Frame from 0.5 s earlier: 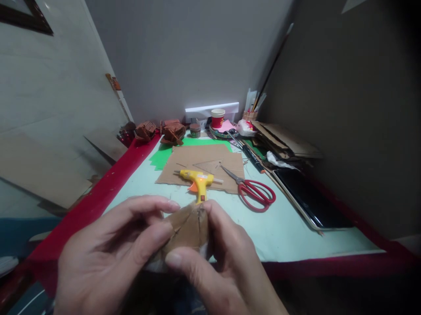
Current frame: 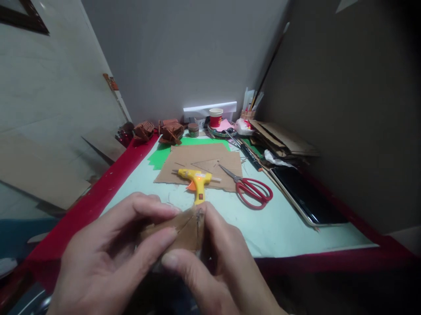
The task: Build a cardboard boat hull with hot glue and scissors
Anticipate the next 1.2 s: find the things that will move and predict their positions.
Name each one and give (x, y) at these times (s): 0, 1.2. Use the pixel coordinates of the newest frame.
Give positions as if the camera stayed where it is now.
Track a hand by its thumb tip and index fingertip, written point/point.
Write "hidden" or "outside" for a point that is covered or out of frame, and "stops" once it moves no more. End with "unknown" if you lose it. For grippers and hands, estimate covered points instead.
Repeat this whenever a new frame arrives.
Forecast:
brown cardboard boat hull: (181, 236) (180, 261)
left hand: (186, 216)/(176, 200) (165, 247)/(162, 234)
right hand: (169, 251)/(179, 234) (190, 225)/(190, 225)

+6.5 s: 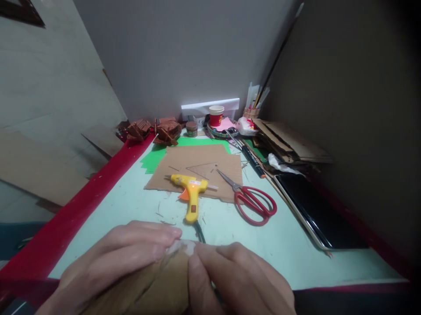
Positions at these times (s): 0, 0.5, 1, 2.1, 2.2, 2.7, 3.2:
brown cardboard boat hull: hidden (163, 277) (149, 262) (168, 236) (172, 238) (160, 238) (138, 235)

